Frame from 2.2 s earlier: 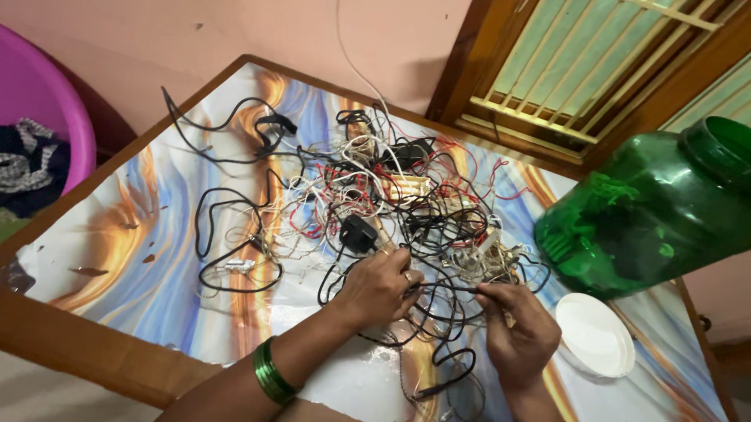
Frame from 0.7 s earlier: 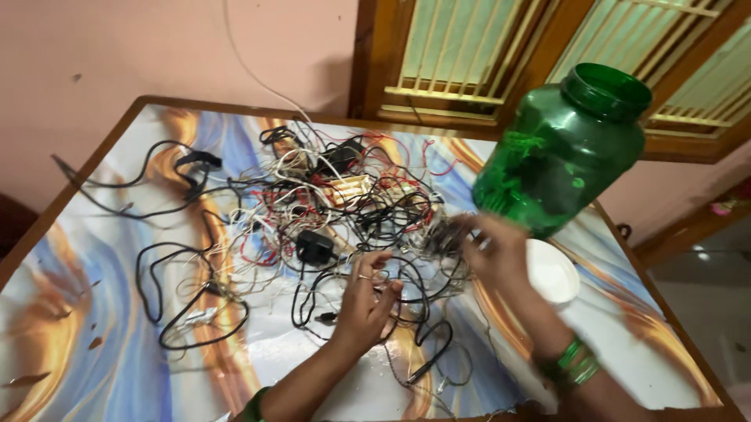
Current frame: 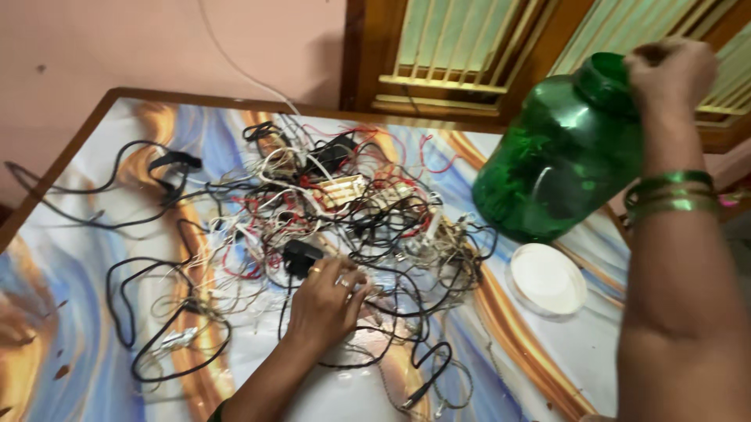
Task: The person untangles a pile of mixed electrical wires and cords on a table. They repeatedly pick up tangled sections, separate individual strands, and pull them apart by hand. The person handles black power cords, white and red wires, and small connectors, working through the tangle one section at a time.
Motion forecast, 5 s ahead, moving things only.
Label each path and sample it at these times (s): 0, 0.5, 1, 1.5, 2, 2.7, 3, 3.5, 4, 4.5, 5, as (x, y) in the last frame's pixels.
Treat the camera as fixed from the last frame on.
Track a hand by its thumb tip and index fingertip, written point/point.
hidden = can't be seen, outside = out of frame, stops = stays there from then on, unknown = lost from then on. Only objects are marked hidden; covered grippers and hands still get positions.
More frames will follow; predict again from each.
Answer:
black power adapter with cord: (302, 257) (302, 257) (302, 257) (302, 257) (297, 270) (343, 375) (359, 322) (357, 293) (325, 288) (257, 254) (328, 286)
left hand: (366, 288)/(361, 280) (289, 251)/(278, 242) (290, 285)/(267, 237) (260, 249)/(248, 230) (297, 280)/(298, 247) (337, 297)/(332, 276) (336, 275)/(323, 264) (367, 303)/(362, 269) (346, 297)/(335, 266) (247, 243)/(266, 223) (339, 285)/(337, 255)
right hand: (634, 58)/(639, 53) (375, 342)/(364, 309) (419, 274)/(414, 262) (374, 353)/(363, 325) (375, 325)/(372, 314) (370, 411)/(341, 359) (377, 331)/(375, 298) (389, 323)/(391, 276) (368, 342)/(364, 295) (360, 360)/(353, 329) (372, 329)/(364, 317)

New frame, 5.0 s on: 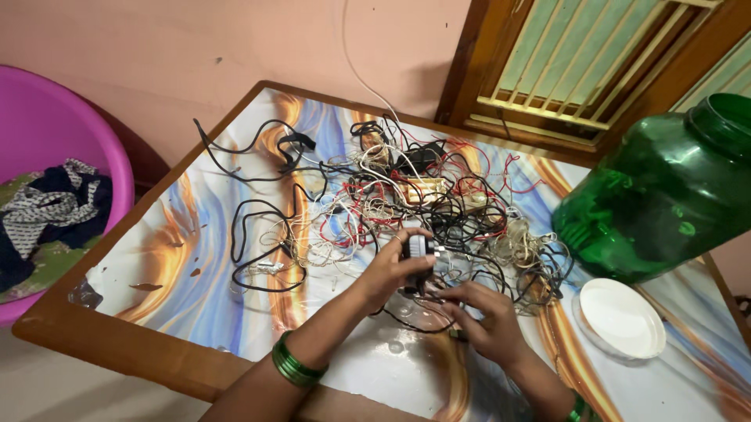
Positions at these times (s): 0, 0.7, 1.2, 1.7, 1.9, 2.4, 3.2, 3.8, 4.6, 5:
black power adapter with cord: (419, 256) (435, 307) (440, 313) (460, 321) (461, 315) (430, 253) (421, 243) (444, 265) (429, 254) (409, 223)
left hand: (427, 260)/(427, 236) (438, 317)/(456, 294) (445, 335)/(459, 289) (452, 333)/(476, 299) (451, 327)/(470, 295) (428, 259)/(426, 231) (410, 262)/(427, 224) (433, 277)/(447, 241) (415, 267)/(432, 233) (407, 231)/(395, 197)
right hand: (447, 307)/(442, 294) (459, 324)/(467, 315) (452, 322)/(461, 308) (482, 316)/(489, 306) (476, 304)/(478, 292) (433, 302)/(426, 292) (479, 285)/(477, 280) (463, 284)/(455, 294) (437, 315)/(429, 287) (411, 334)/(406, 303)

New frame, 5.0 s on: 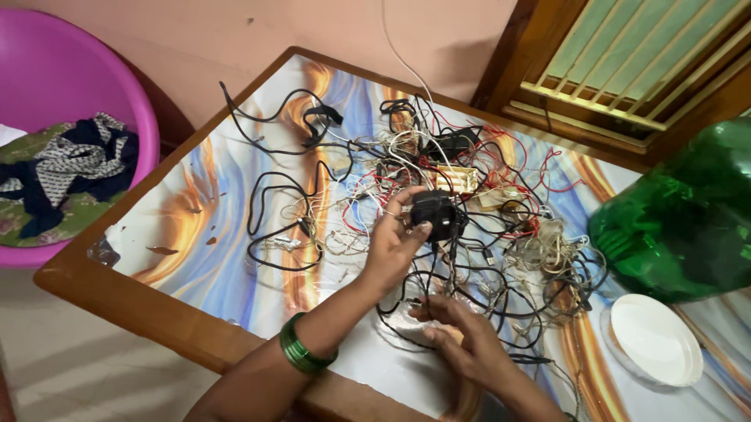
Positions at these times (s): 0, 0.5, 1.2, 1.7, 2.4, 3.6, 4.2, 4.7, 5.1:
black power adapter with cord: (435, 216) (373, 172) (313, 159) (326, 158) (356, 171) (322, 164) (327, 166) (329, 167) (334, 168)
left hand: (432, 225)/(423, 187) (363, 174)/(359, 149) (307, 175)/(305, 150) (313, 171)/(314, 148) (342, 170)/(340, 150) (315, 161)/(302, 143) (324, 164)/(310, 146) (328, 167)/(313, 147) (333, 168)/(317, 147)
right hand: (426, 331)/(424, 298) (479, 275)/(499, 234) (544, 127)/(549, 131) (589, 97)/(604, 107) outside (519, 176)/(510, 174) (679, 20)/(673, 19) (743, 135)/outside (701, 210)/(713, 193)

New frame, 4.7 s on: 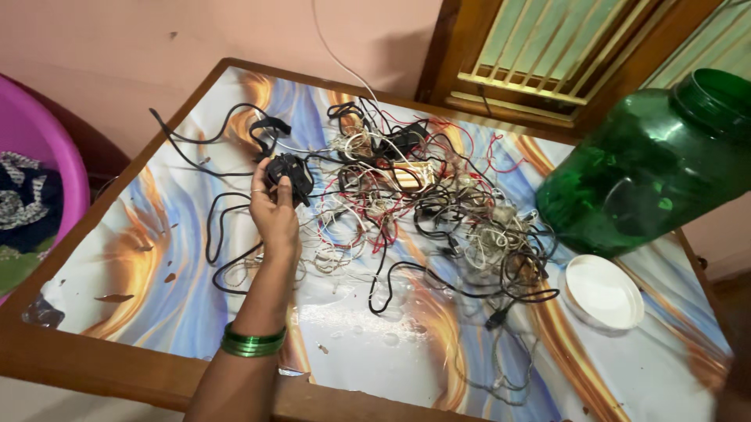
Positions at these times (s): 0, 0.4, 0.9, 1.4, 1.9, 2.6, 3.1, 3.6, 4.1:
black power adapter with cord: (289, 177) (293, 177) (292, 179) (295, 180) (306, 181) (312, 180) (379, 205) (373, 207) (393, 214)
left hand: (287, 177)/(268, 158) (292, 178)/(274, 157) (290, 179)/(271, 158) (294, 180)/(277, 158) (308, 182)/(290, 161) (314, 183)/(293, 158) (368, 210)/(369, 174) (367, 208)/(359, 177) (388, 226)/(390, 188)
right hand: (655, 116)/(662, 107) (630, 184)/(637, 168) (472, 236)/(454, 230) (468, 230)/(467, 227) (558, 132)/(551, 122) (671, 164)/(678, 168) (427, 241)/(424, 211) (397, 263)/(391, 257) (412, 278)/(418, 277)

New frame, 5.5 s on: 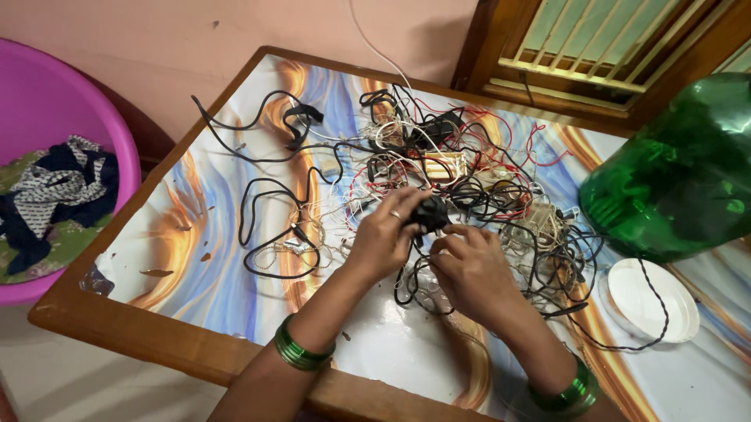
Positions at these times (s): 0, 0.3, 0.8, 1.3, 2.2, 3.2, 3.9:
black power adapter with cord: (428, 216) (438, 236) (456, 266) (401, 196) (440, 254) (416, 211) (447, 253)
left hand: (414, 228)/(428, 190) (425, 251)/(447, 218) (442, 272)/(469, 235) (396, 199)/(391, 165) (427, 260)/(456, 231) (404, 223)/(414, 184) (437, 262)/(460, 227)
right hand: (434, 266)/(434, 261) (453, 255)/(454, 250) (478, 228)/(463, 226) (439, 241)/(436, 242) (456, 240)/(463, 234) (431, 260)/(433, 256) (467, 236)/(469, 231)

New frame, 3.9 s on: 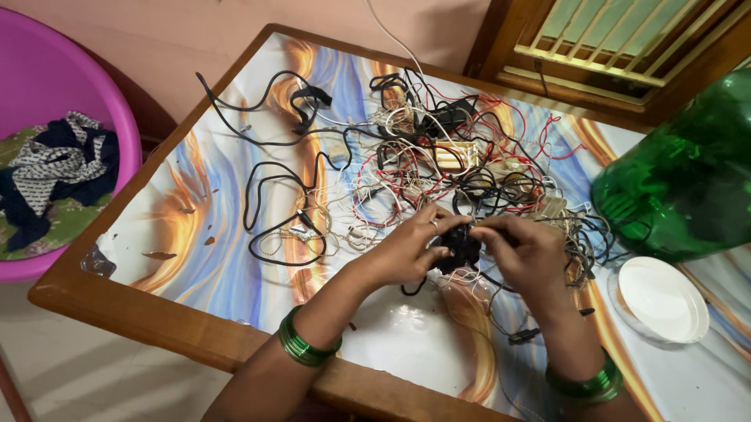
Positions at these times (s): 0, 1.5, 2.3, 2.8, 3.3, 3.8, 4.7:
black power adapter with cord: (456, 246) (437, 208) (443, 226) (427, 213) (399, 188) (434, 227) (433, 249)
left hand: (446, 255)/(471, 220) (423, 220)/(429, 176) (433, 234)/(445, 198) (421, 218)/(433, 186) (390, 192)/(396, 160) (418, 210)/(442, 199) (421, 208)/(450, 231)
right hand: (478, 229)/(481, 225) (447, 237)/(499, 181) (536, 216)/(554, 170) (500, 242)/(498, 211) (560, 252)/(571, 218) (455, 245)/(463, 207) (506, 213)/(510, 213)

